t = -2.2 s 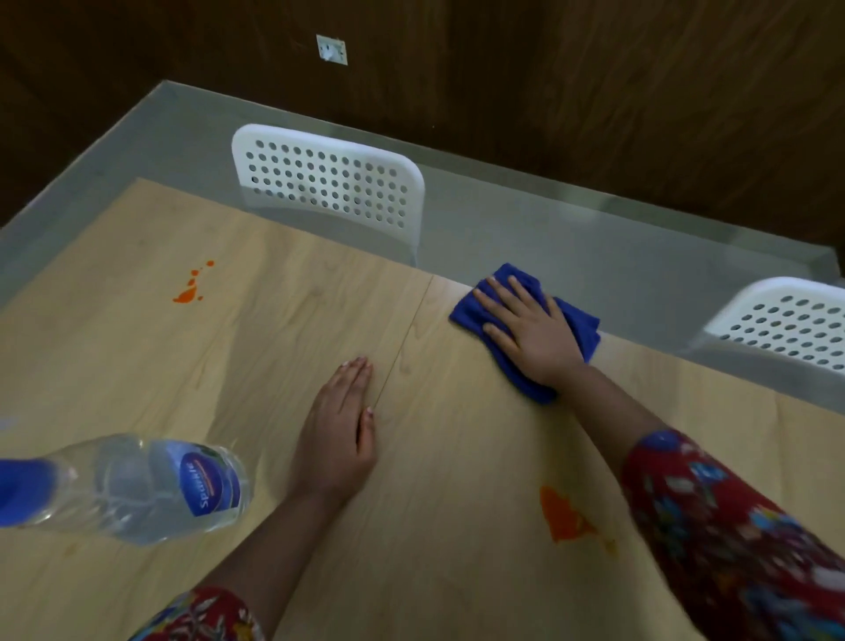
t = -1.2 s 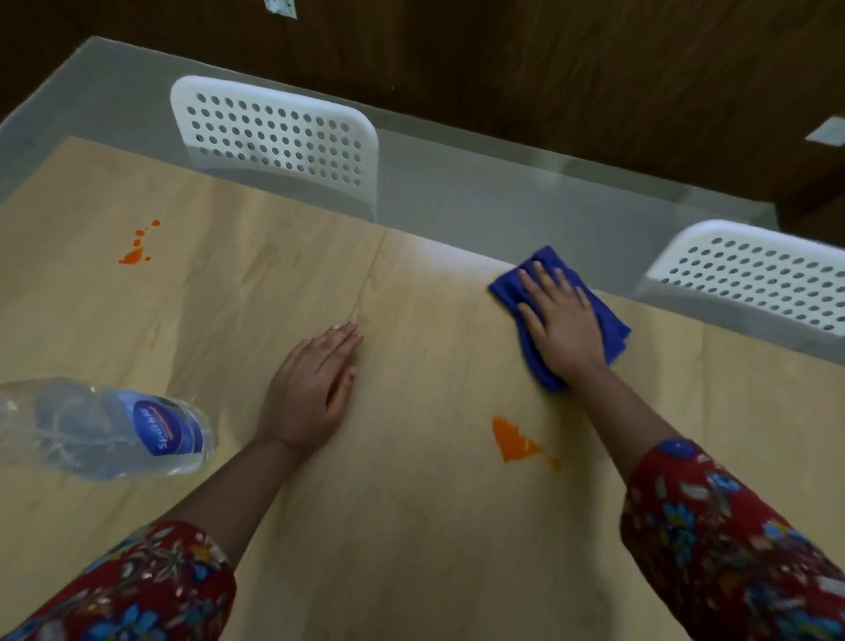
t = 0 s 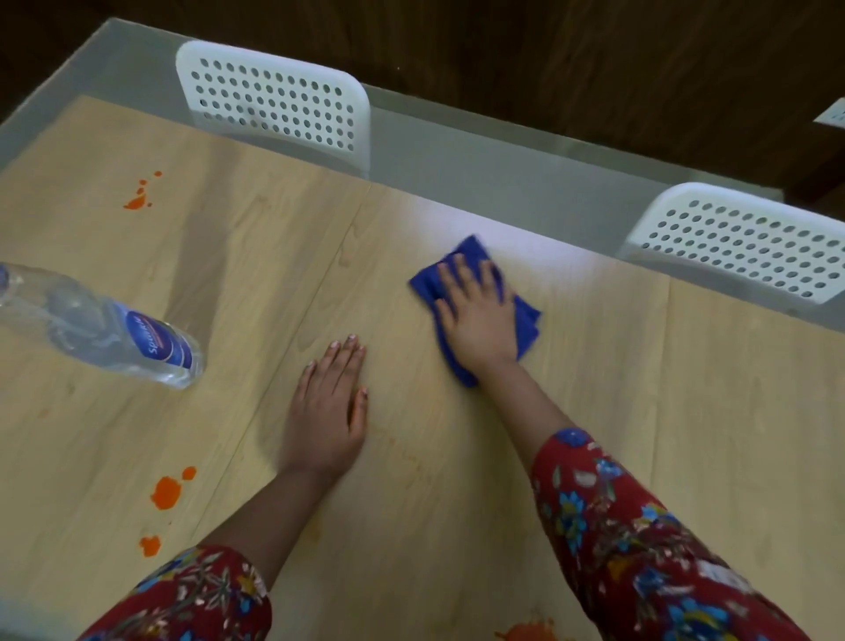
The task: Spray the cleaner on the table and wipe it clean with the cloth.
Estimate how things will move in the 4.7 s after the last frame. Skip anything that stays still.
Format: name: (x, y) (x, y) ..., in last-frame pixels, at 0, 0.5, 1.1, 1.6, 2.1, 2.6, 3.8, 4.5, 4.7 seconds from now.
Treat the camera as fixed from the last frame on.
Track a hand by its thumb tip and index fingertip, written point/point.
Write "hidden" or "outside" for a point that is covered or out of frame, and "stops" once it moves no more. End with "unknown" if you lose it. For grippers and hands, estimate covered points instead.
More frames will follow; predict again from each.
blue cloth: (474, 309) (462, 359) (564, 448) (540, 469) (461, 498) (455, 480) (516, 465) (526, 385) (518, 384)
left hand: (361, 388)/(358, 346) (380, 398)/(367, 347) (393, 395)/(380, 357) (489, 440)/(494, 428) (424, 442)/(386, 355) (426, 421)/(414, 436) (476, 345)/(474, 319) (445, 401)/(458, 398) (450, 364)/(456, 357)
right hand: (440, 300)/(445, 266) (428, 357)/(427, 317) (518, 429)/(533, 382) (564, 436)/(533, 463) (510, 458)/(517, 467) (487, 487)/(478, 468) (616, 385)/(592, 341) (589, 449)/(584, 436) (586, 397)/(587, 391)

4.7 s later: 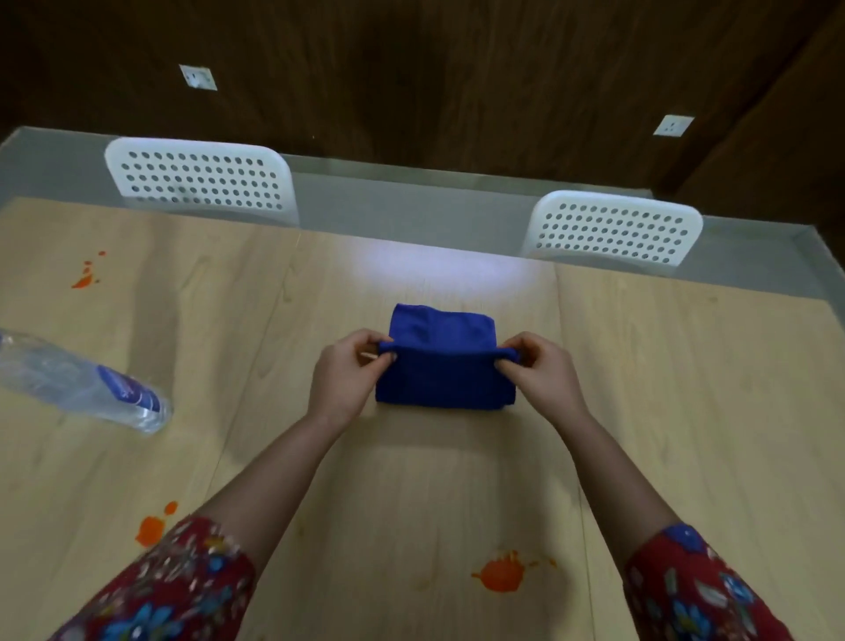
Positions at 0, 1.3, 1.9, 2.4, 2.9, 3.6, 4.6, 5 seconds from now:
blue cloth: (445, 359) (560, 402) (394, 398) (464, 322) (371, 343) (302, 391) (566, 470) (434, 509)
left hand: (389, 356)/(392, 348) (432, 478)/(408, 404) (261, 369)/(259, 339) (255, 370)/(259, 337) (227, 371)/(229, 331) (240, 503)/(208, 436) (361, 572)/(360, 451) (353, 578)/(362, 452)
right hand: (500, 359)/(498, 353) (527, 382)/(542, 352) (363, 393)/(362, 358) (436, 309)/(445, 284) (340, 347)/(330, 320) (263, 401)/(253, 370) (530, 449)/(540, 412) (399, 492)/(412, 447)

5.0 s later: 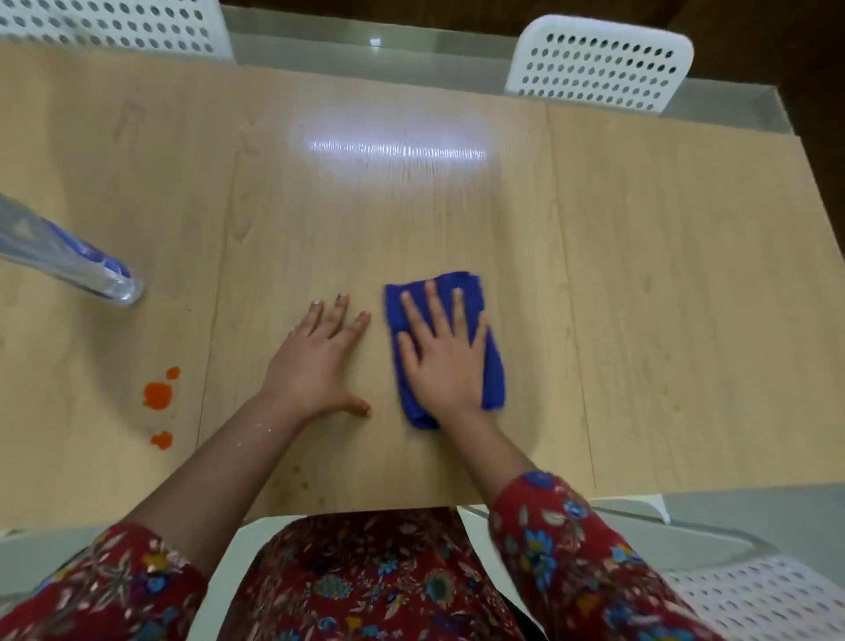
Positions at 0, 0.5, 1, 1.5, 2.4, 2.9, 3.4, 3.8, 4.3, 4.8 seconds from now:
blue cloth: (444, 348) (415, 383) (454, 323) (558, 434) (480, 446) (547, 463) (505, 404) (384, 360) (282, 366) (334, 411)
left hand: (376, 411)/(366, 302) (362, 416)/(358, 304) (361, 415)/(359, 302) (360, 415)/(359, 305) (331, 390)/(315, 326) (365, 374)/(360, 303) (351, 368)/(338, 296) (297, 401)/(267, 331) (159, 519)/(117, 380) (151, 523)/(116, 381)
right hand: (408, 335)/(416, 295) (377, 375)/(378, 331) (417, 313)/(425, 274) (530, 407)/(556, 376) (443, 428)/(463, 383) (513, 442)/(532, 401) (470, 395)/(482, 350) (343, 371)/(335, 326) (239, 383)/(223, 339) (300, 428)/(272, 393)

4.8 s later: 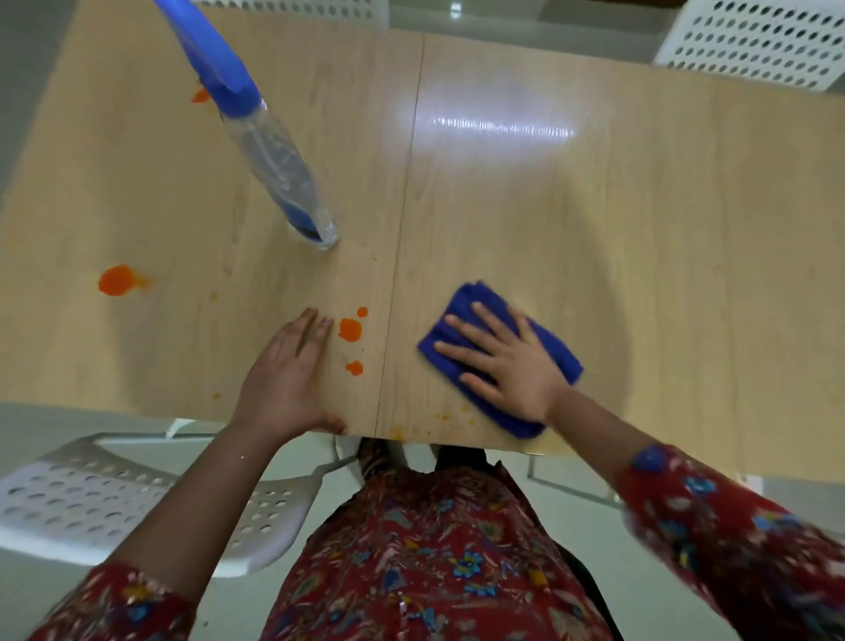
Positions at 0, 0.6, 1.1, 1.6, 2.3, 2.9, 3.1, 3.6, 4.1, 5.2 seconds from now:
blue cloth: (499, 358) (438, 376) (442, 332) (450, 316) (504, 261) (504, 141) (490, 253) (462, 274) (506, 240) (506, 240)
clear spray bottle with blue nozzle: (264, 143) (264, 143) (264, 143) (264, 143) (264, 143) (264, 143) (264, 143) (264, 143) (264, 143) (218, 170)
left hand: (349, 432)/(322, 311) (349, 431)/(325, 312) (350, 428)/(325, 311) (368, 408)/(334, 303) (424, 252)/(413, 198) (428, 244)/(417, 196) (409, 250)/(403, 208) (339, 258)/(339, 238) (262, 111)/(171, 68) outside/(245, 51)
right hand: (465, 371)/(443, 337) (395, 363)/(412, 321) (401, 313)/(418, 275) (407, 300)/(420, 261) (479, 236)/(488, 205) (475, 115)/(485, 85) (457, 234)/(450, 198) (425, 266)/(414, 229) (370, 167)/(370, 127) (364, 150)/(372, 128)

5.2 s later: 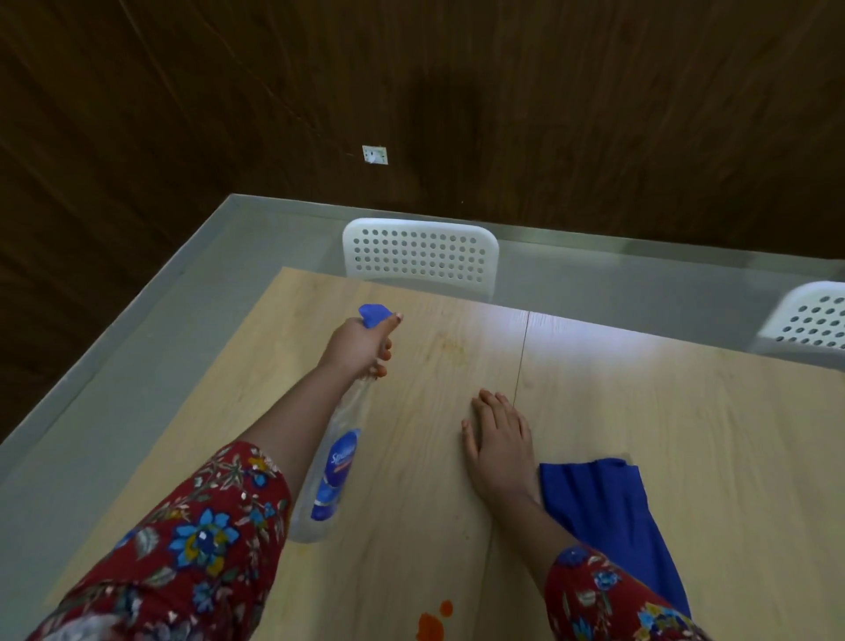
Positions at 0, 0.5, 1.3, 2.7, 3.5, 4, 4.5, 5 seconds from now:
clear spray bottle with blue nozzle: (341, 430) (230, 430) (229, 465) outside outside outside outside outside
left hand: (398, 313)/(388, 347) (261, 306)/(260, 343) (279, 325)/(278, 363) (97, 500)/(106, 553) (305, 558)/(321, 577) outside (74, 601)/outside (160, 528)/(195, 549)
right hand: (470, 421)/(478, 395) (467, 424)/(479, 395) (467, 425)/(479, 396) (437, 531)/(469, 475) (462, 523)/(475, 475) outside/(438, 563) outside/(400, 597) outside/(407, 577)

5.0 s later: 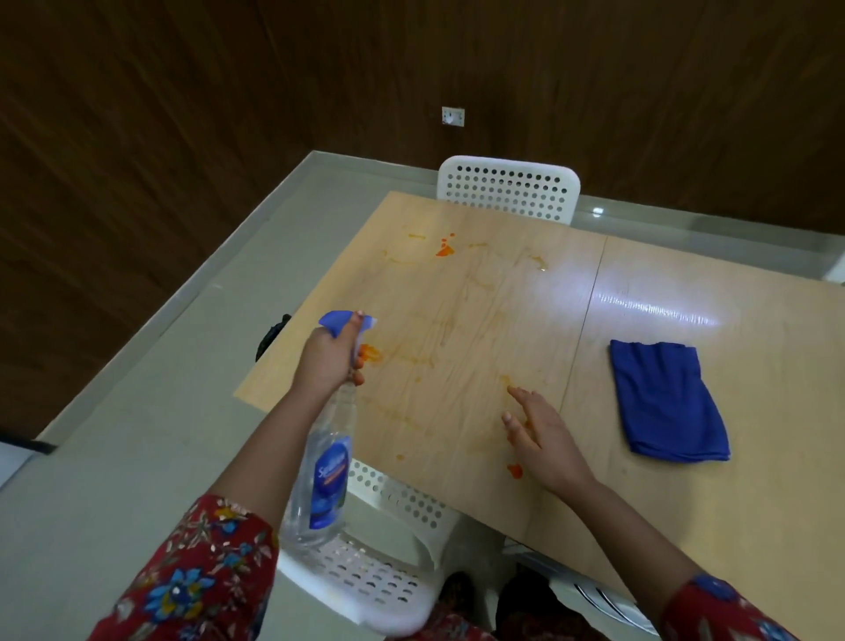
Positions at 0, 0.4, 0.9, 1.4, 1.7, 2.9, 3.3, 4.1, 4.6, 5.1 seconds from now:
blue cloth: (667, 400) (667, 400) (667, 400) (664, 408) (608, 316) (570, 270) (566, 262) (471, 233) (387, 224) (415, 223)
clear spray bottle with blue nozzle: (330, 434) (448, 379) (718, 273) (807, 284) (807, 284) (807, 284) (807, 284) (807, 284) hidden hidden
left hand: (358, 309)/(371, 335) (409, 256)/(430, 291) (579, 281)/(564, 280) (648, 364)/(635, 366) (597, 278)/(588, 279) (600, 255)/(597, 235) (600, 248)/(593, 229) (492, 219)/(489, 203) (400, 212)/(394, 199) (431, 210)/(426, 196)
right hand: (502, 412)/(508, 386) (430, 431)/(445, 372) (657, 327)/(711, 295) (705, 355)/(751, 359) (670, 343)/(661, 328) (649, 267)/(654, 255) (647, 266)/(653, 255) (529, 240)/(531, 229) stops

